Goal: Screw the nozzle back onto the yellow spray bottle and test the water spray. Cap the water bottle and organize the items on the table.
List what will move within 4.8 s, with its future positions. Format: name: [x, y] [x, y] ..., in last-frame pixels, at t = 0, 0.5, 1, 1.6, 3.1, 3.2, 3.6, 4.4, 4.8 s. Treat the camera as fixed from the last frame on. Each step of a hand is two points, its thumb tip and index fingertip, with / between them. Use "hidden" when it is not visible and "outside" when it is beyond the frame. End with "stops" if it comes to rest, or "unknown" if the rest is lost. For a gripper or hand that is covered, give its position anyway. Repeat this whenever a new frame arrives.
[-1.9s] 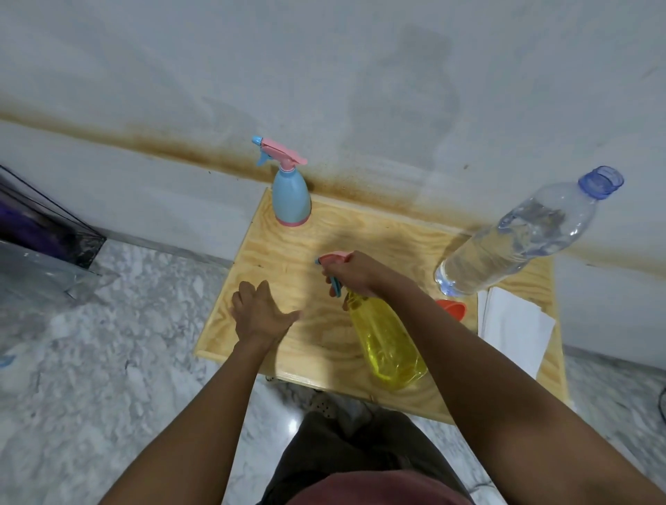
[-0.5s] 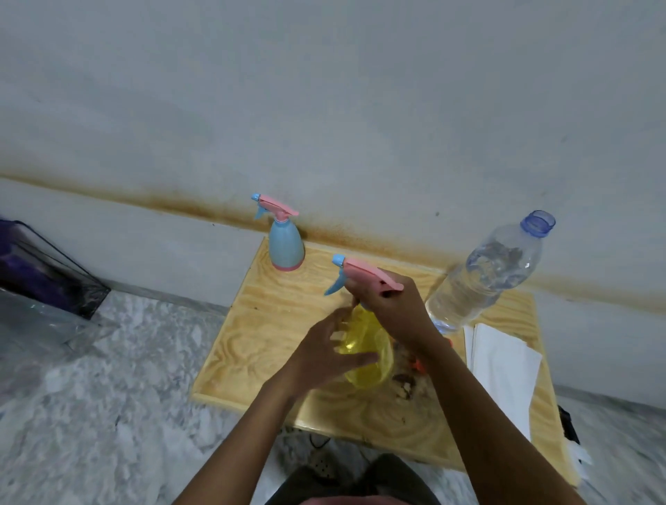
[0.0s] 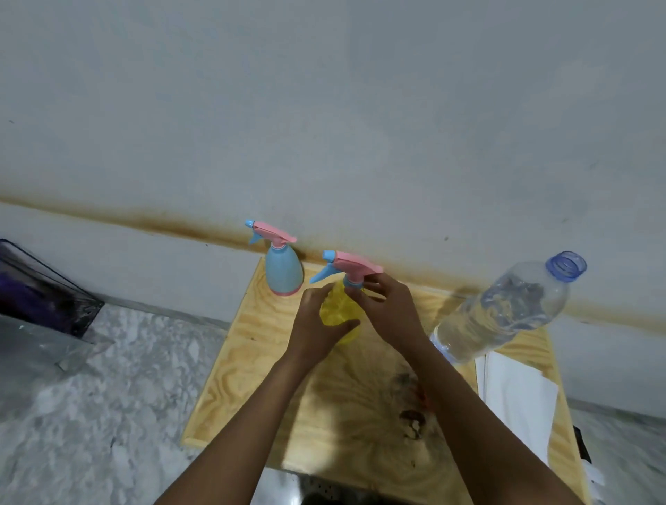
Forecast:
yellow spray bottle: [341, 305] [328, 266] [325, 266] [328, 265] [335, 270] stops
blue bottle cap: hidden hidden hidden hidden [486, 408] [507, 394] [623, 286] [573, 262] [564, 262]
left hand: [357, 325]/[338, 288] [341, 280]/[326, 257] [341, 280]/[323, 255] [342, 285]/[319, 258] [559, 313]/[523, 261] [557, 313]/[521, 261] [559, 315]/[525, 265] [555, 313]/[527, 264] [553, 310]/[519, 260]
right hand: [348, 290]/[354, 274] [330, 253]/[334, 240] [329, 246]/[339, 242] [352, 270]/[353, 260] [480, 411]/[481, 396] [499, 401]/[502, 383] [614, 300]/[618, 268] [560, 270]/[562, 235] [560, 269]/[552, 241]

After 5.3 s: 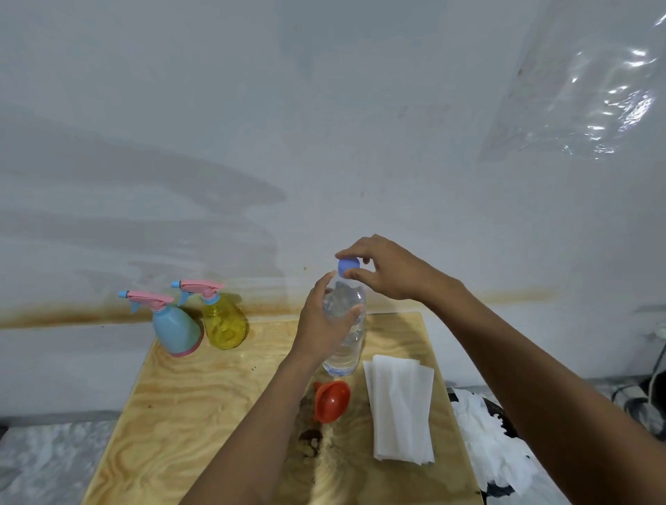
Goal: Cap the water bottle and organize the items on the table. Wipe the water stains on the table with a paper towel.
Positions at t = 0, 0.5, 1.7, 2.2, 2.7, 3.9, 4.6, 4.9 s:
clear plastic water bottle: [343, 322] [343, 320] [343, 316] [329, 294] [311, 281] stops
blue bottle cap: [349, 267] [348, 264] [347, 267] [331, 246] [311, 238] [310, 230] stops
red funnel: [332, 401] [332, 401] [329, 396] [275, 324] [277, 329] stops
left hand: [361, 304]/[334, 272] [362, 306]/[333, 271] [312, 389]/[315, 382] [271, 339]/[270, 340] [281, 349]/[281, 348] [361, 436]/[346, 404] [369, 427]/[355, 400] [386, 437]/[378, 412]
right hand: [343, 271]/[336, 255] [333, 263]/[345, 251] [332, 330]/[349, 299] [312, 304]/[340, 280] [293, 291]/[324, 272] [409, 392]/[408, 393] [409, 413]/[410, 415] [418, 405]/[412, 410]

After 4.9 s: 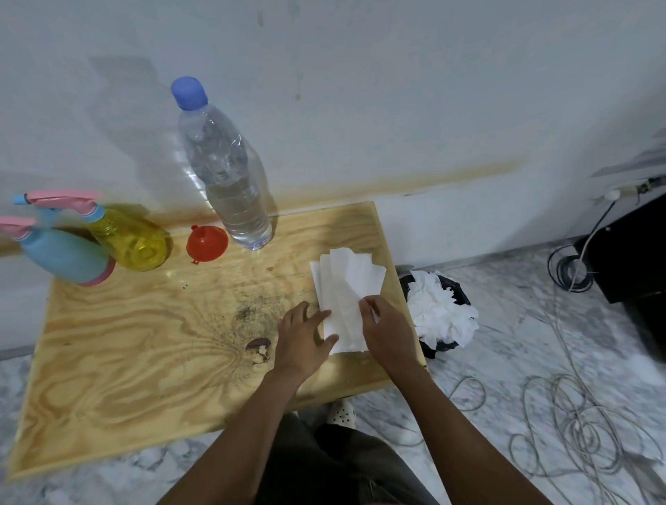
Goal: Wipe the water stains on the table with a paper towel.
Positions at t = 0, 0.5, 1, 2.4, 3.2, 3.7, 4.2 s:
white paper towel sheet: [351, 295] [351, 300] [351, 301] [359, 297] [354, 254] [327, 274] [227, 326]
left hand: [336, 334]/[329, 311] [330, 334]/[329, 312] [329, 335]/[321, 300] [329, 335]/[326, 303] [329, 337]/[326, 309] [309, 271]/[324, 267] [196, 300]/[215, 305]
right hand: [366, 301]/[361, 307] [369, 307]/[369, 303] [381, 305]/[376, 315] [381, 277]/[388, 302] [379, 235]/[403, 263] [330, 265]/[326, 278] [217, 319]/[221, 309]

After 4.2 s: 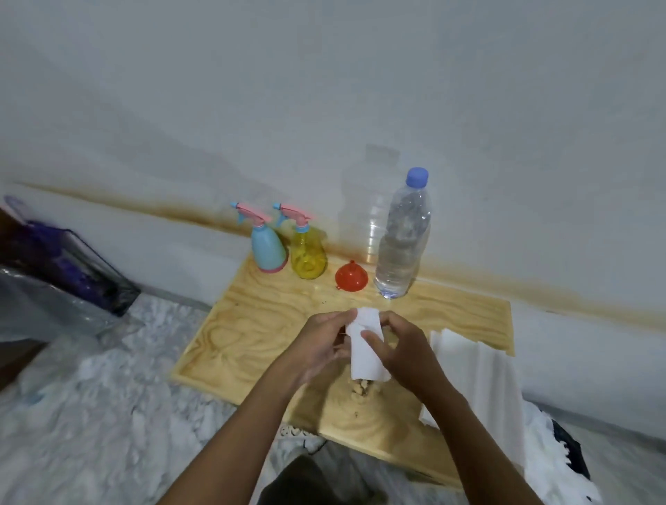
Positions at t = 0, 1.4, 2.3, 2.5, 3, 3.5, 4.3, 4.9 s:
white paper towel sheet: [366, 344] [287, 323] [263, 297] [272, 293] [261, 306] [282, 295] [278, 298] [308, 321]
left hand: [356, 313]/[366, 323] [251, 341]/[227, 307] [248, 339]/[225, 306] [248, 339]/[226, 305] [248, 339]/[227, 305] [248, 339]/[226, 305] [249, 340]/[227, 307] [265, 328]/[251, 321]
right hand: [363, 335]/[368, 329] [286, 341]/[281, 323] [264, 312]/[258, 304] [272, 304]/[268, 288] [265, 318]/[254, 315] [280, 300]/[275, 289] [279, 304]/[273, 291] [312, 309]/[309, 302]

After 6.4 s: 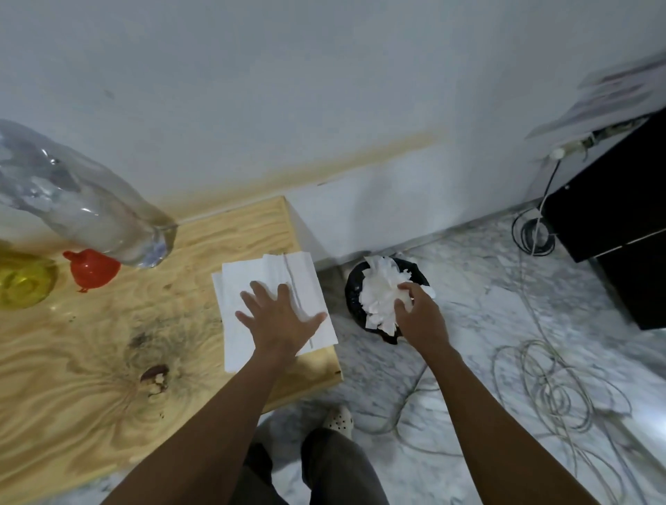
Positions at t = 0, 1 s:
white paper towel sheet: [401, 298] [375, 296]
left hand: [325, 313]/[286, 293] [289, 304]/[271, 279]
right hand: [400, 300]/[399, 287] [370, 293]/[374, 275]

